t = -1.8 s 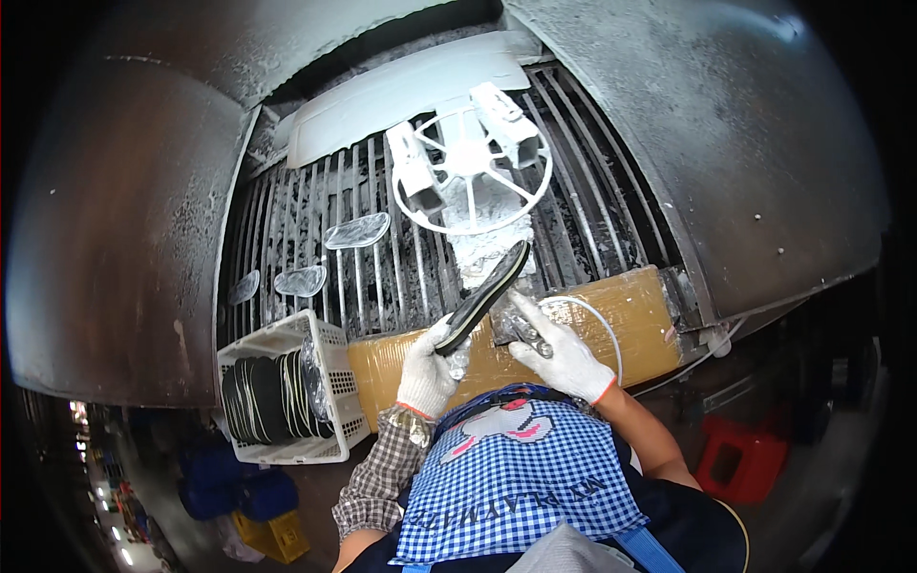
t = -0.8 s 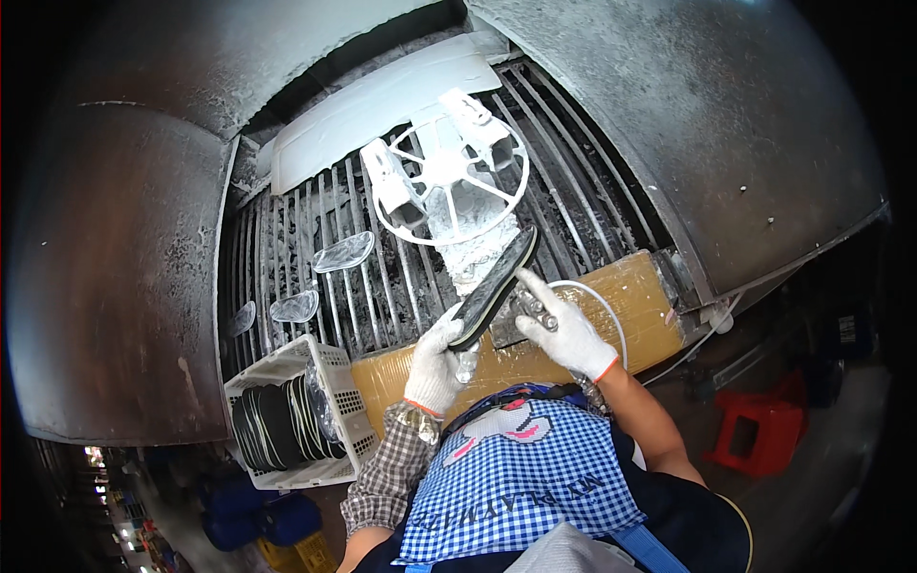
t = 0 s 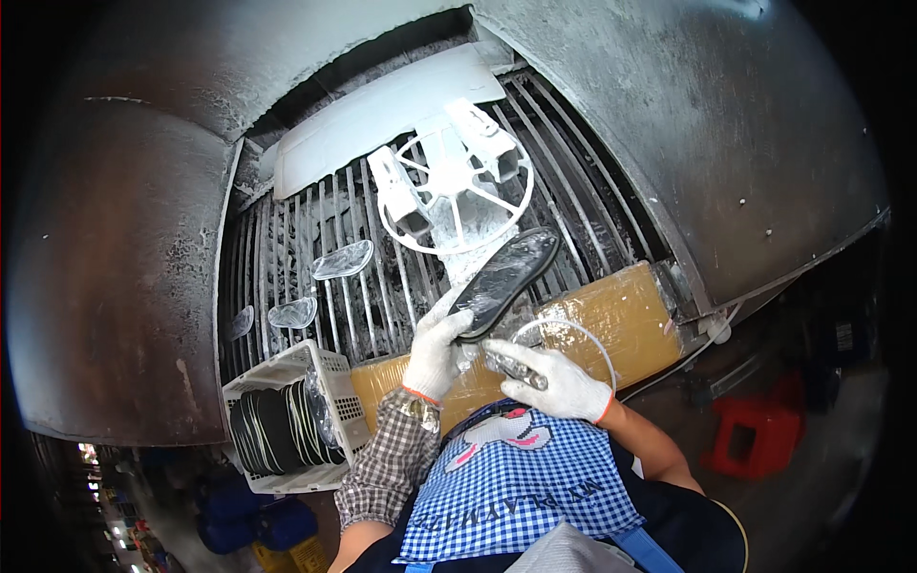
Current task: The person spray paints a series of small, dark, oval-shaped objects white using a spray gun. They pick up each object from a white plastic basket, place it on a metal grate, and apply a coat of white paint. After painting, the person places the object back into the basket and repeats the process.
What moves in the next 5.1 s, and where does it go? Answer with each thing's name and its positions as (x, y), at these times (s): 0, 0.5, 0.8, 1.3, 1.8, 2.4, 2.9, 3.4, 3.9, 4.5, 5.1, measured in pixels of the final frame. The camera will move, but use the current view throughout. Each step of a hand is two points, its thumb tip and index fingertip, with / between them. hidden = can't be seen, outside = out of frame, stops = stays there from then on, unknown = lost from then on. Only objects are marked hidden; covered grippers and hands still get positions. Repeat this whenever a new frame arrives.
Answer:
black shoe sole with plastic film: (503, 281) (434, 129) (414, 123) (416, 132) (414, 137) (408, 138) (408, 138) (408, 138) (409, 140) (411, 136) (419, 135)
metal paint spray gun: (512, 367) (555, 340) (561, 336) (560, 333) (561, 328) (485, 244) (478, 211) (510, 197) (517, 207) (568, 178) (578, 195)
left hand: (469, 313)/(475, 285) (385, 170)/(382, 147) (368, 153)/(368, 134) (374, 158)/(368, 148) (369, 161)/(363, 159) (427, 264)/(425, 247) (443, 259)/(454, 239) (446, 260)/(453, 237) (449, 259)/(459, 241) (431, 258)/(446, 247) (400, 261)/(414, 247)
right hand: (508, 389)/(490, 342) (542, 356)/(541, 316) (550, 352)/(550, 314) (551, 348)/(549, 312) (550, 344)/(550, 308) (468, 276)/(459, 211) (459, 230)/(456, 179) (496, 214)/(501, 165) (502, 224)/(508, 173) (554, 184)/(560, 144) (561, 208)/(566, 161)

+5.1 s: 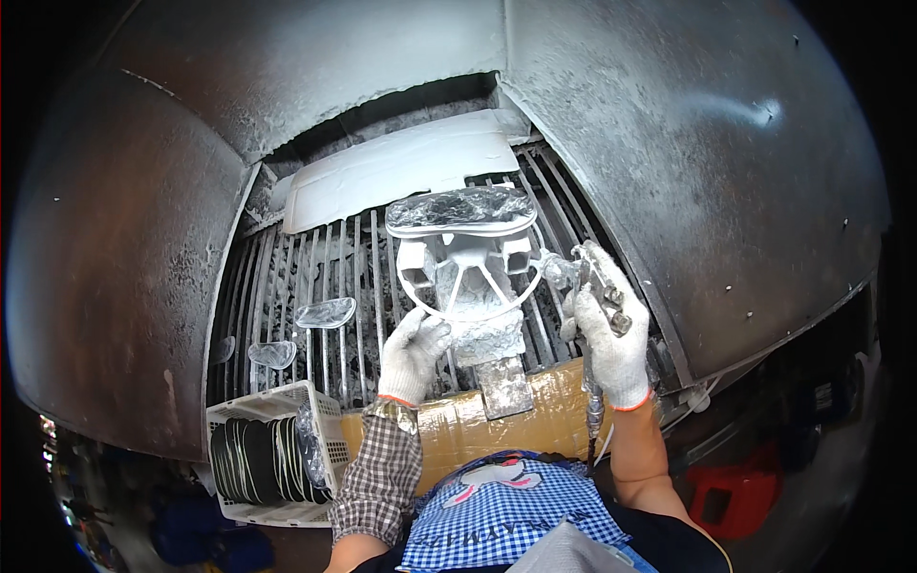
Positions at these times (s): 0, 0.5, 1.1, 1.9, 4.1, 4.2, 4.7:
black shoe sole with plastic film: (460, 212) (462, 213) (467, 214) (463, 212) (471, 210) (471, 210) (479, 214)
metal paint spray gun: (592, 285) (610, 293) (598, 295) (571, 277) (605, 268) (614, 266) (627, 293)
left hand: (412, 321)/(425, 309) (398, 306)/(407, 300) (432, 323)/(445, 308) (385, 303)/(396, 296) (424, 310)/(457, 304) (415, 313)/(445, 308) (379, 310)/(406, 305)
right hand: (578, 296)/(584, 253) (601, 304)/(605, 259) (591, 306)/(592, 261) (560, 289)/(561, 248) (594, 276)/(597, 238) (608, 275)/(609, 238) (618, 305)/(623, 264)

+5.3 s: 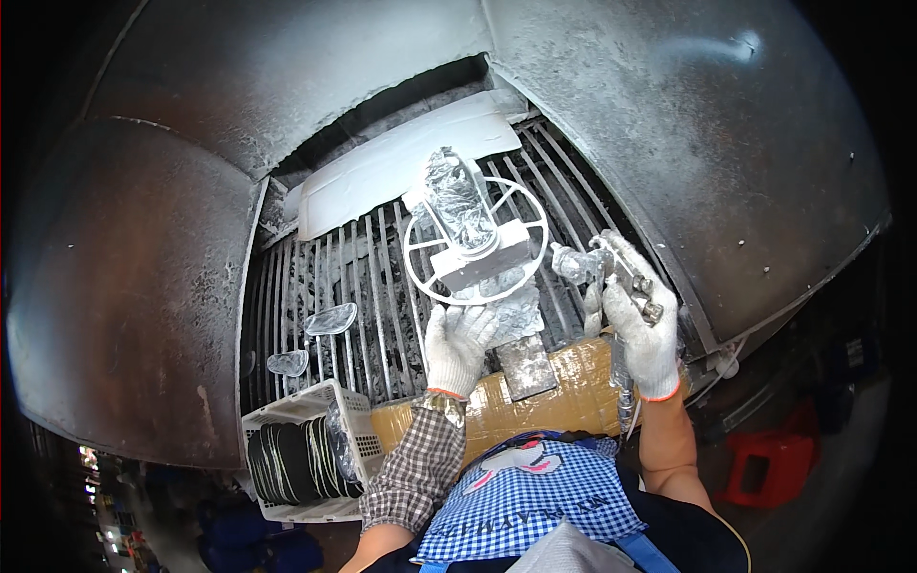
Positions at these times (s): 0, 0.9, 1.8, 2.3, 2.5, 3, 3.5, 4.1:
black shoe sole with plastic film: (460, 201) (454, 203) (448, 198) (452, 199) (450, 200) (385, 222) (394, 342) (377, 335)
metal paint spray gun: (609, 272) (570, 235) (580, 285) (594, 329) (593, 337) (582, 348) (564, 352) (560, 354)
left hand: (434, 306)/(466, 294) (377, 302)/(407, 290) (357, 283)/(368, 276) (456, 220)/(471, 222) (459, 204)/(466, 201) (380, 224)/(388, 210) (386, 343)/(389, 332) (392, 349)/(407, 346)
right hand: (604, 289)/(601, 243) (554, 242)/(559, 203) (568, 302)/(570, 260) (580, 339)/(587, 306) (581, 347)/(586, 315) (573, 354)/(576, 322) (556, 359)/(559, 326) (553, 363)/(552, 335)

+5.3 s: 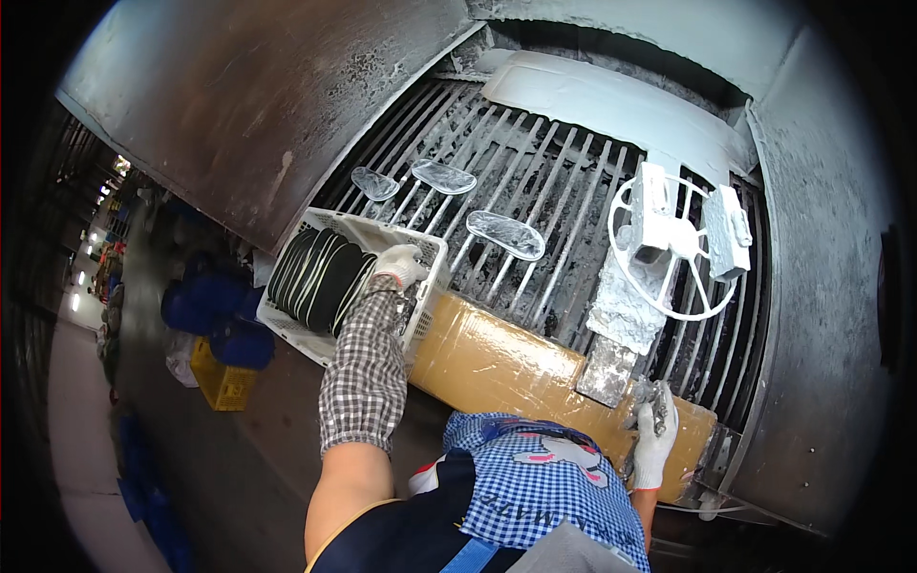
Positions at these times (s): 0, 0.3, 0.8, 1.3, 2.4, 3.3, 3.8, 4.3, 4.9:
black shoe sole with plastic film: (375, 291) (378, 287) (519, 303) (642, 360) (654, 348) (744, 213) (727, 210) stops
metal paint spray gun: (655, 404) (656, 406) (651, 404) (645, 402) (668, 394) (679, 419) (680, 416) (677, 415) (689, 407)
left hand: (424, 274)/(414, 259) (372, 250)/(365, 235) (473, 315)/(474, 287) (573, 349)/(604, 337) (577, 330)/(601, 308) (662, 156)/(656, 133) (647, 158)/(636, 143) (642, 166)/(637, 153) (635, 159)/(623, 144)
right hand: (647, 406)/(665, 381) (650, 406)/(670, 382) (639, 409)/(658, 387) (631, 409)/(665, 377) (657, 399)/(683, 372) (671, 418)/(688, 397) (671, 418)/(688, 395) (668, 417)/(686, 395) (679, 409)/(698, 384)

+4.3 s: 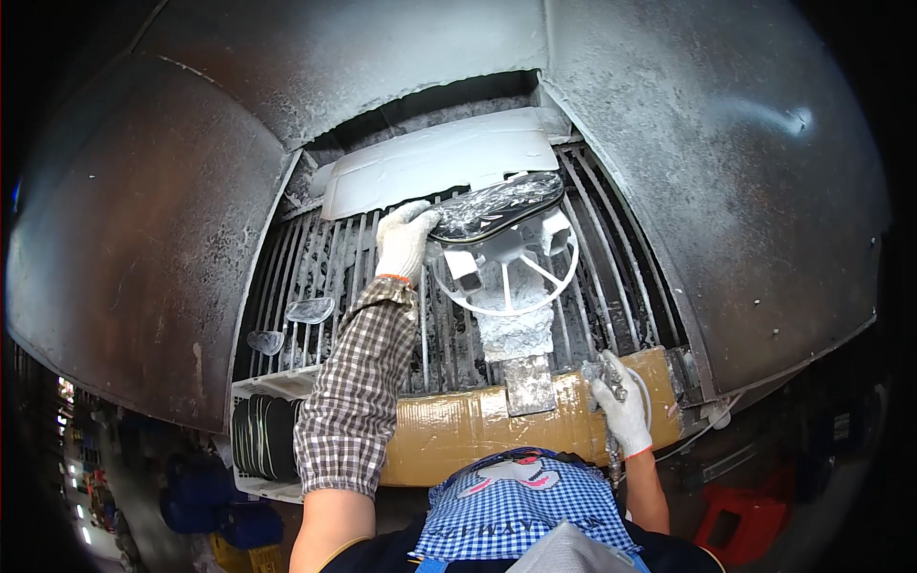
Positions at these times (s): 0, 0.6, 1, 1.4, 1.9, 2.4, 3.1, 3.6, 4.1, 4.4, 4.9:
metal paint spray gun: (606, 377) (602, 366) (555, 316) (536, 290) (571, 280) (597, 268) (612, 266) (639, 279) (652, 293) (648, 296) (629, 296)
left hand: (433, 215)/(429, 205) (425, 213)/(416, 206) (456, 311)/(452, 302) (497, 326)/(503, 308) (498, 322)/(504, 306) (493, 324)/(503, 310) (480, 322)/(492, 307) (450, 319)/(459, 302) (481, 317)/(495, 302) (456, 317)/(473, 304) (419, 297)/(431, 289)
right hand: (595, 384)/(604, 355) (590, 374)/(599, 342) (547, 335)/(547, 284) (525, 311)/(526, 258) (563, 290)/(567, 248) (591, 279)/(598, 240) (606, 273)/(613, 236) (634, 285)/(640, 247) (644, 302)/(651, 262) (642, 307)/(646, 266) (621, 306)/(622, 264)

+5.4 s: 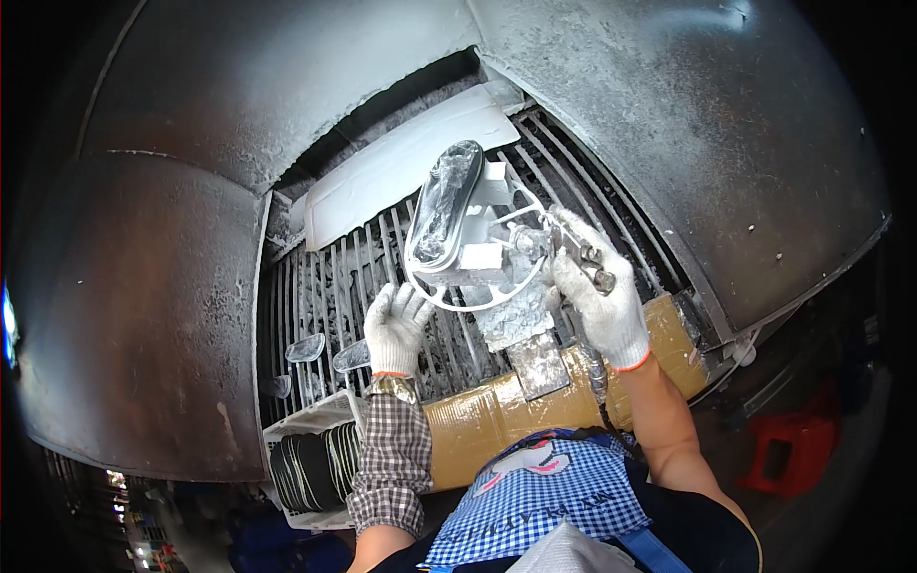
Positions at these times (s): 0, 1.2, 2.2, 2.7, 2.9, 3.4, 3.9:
metal paint spray gun: (567, 249) (542, 244) (585, 234) (596, 263) (610, 251) (612, 274) (608, 272)
left hand: (381, 295)/(393, 284) (458, 312)/(473, 292) (422, 315)/(441, 297) (399, 311)/(414, 300) (389, 308)/(402, 297) (456, 315)/(472, 304) (426, 318)/(451, 300)
right hand: (558, 260)/(554, 217) (529, 263)/(529, 214) (577, 244)/(581, 201) (588, 274)/(590, 224) (602, 265)/(606, 217) (606, 294)/(607, 237) (601, 293)/(598, 241)

